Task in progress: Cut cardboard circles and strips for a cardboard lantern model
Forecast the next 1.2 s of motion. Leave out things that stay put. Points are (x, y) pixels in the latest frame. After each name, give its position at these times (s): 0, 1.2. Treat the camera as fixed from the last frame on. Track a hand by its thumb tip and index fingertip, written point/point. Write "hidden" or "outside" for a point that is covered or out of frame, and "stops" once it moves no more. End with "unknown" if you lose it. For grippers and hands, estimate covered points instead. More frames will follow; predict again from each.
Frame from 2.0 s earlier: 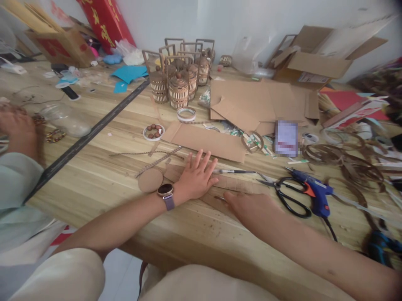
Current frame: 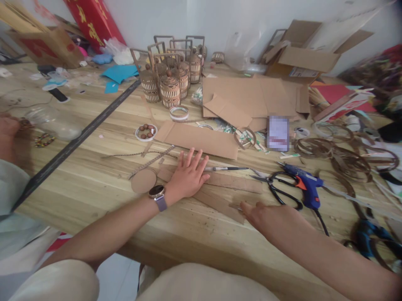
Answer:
right hand: (268, 215)/(250, 213) (240, 208)/(244, 211)

